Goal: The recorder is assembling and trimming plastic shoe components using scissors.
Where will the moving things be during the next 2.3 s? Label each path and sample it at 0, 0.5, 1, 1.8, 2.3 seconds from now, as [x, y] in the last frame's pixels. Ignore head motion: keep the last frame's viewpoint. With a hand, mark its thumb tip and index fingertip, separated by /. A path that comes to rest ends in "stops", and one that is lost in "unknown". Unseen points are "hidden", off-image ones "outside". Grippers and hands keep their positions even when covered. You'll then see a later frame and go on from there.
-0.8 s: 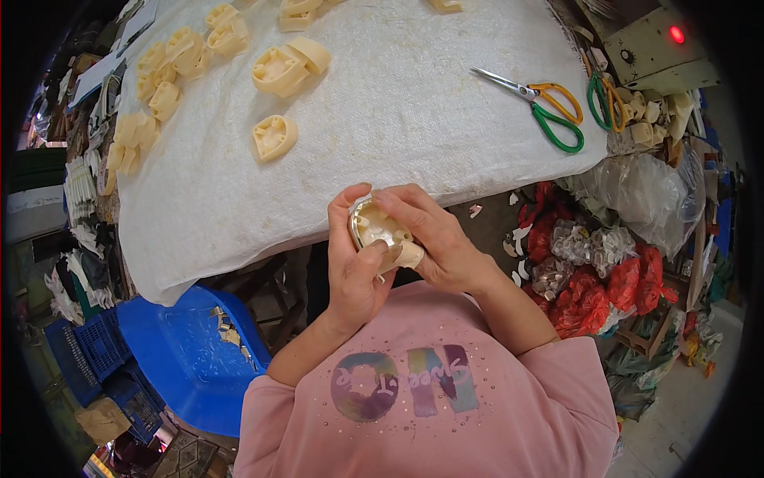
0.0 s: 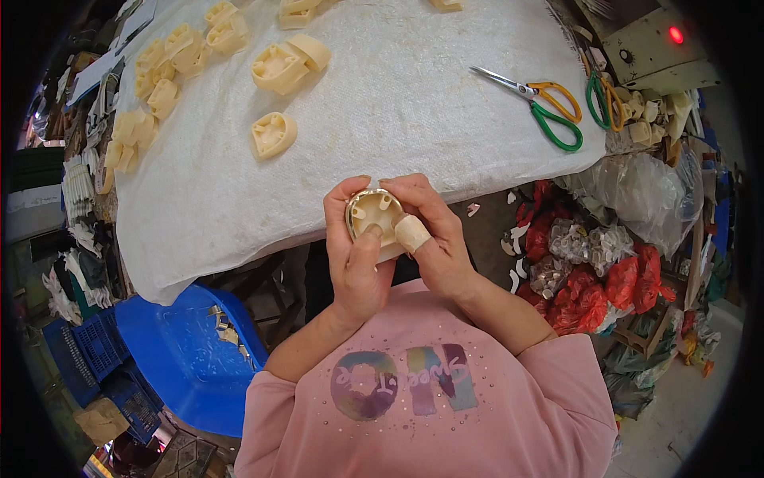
cream plastic shoe heel with gold trim: [375, 222] [369, 205] [386, 214] [401, 225] [389, 206]
left hand: [373, 233]/[358, 178] [330, 201]/[356, 156] [400, 235]/[369, 178] [407, 234]/[390, 195] [399, 208]/[370, 181]
right hand: [397, 227]/[377, 183] [418, 186]/[381, 166] [407, 217]/[398, 179] [419, 197]/[394, 192] [419, 188]/[394, 163]

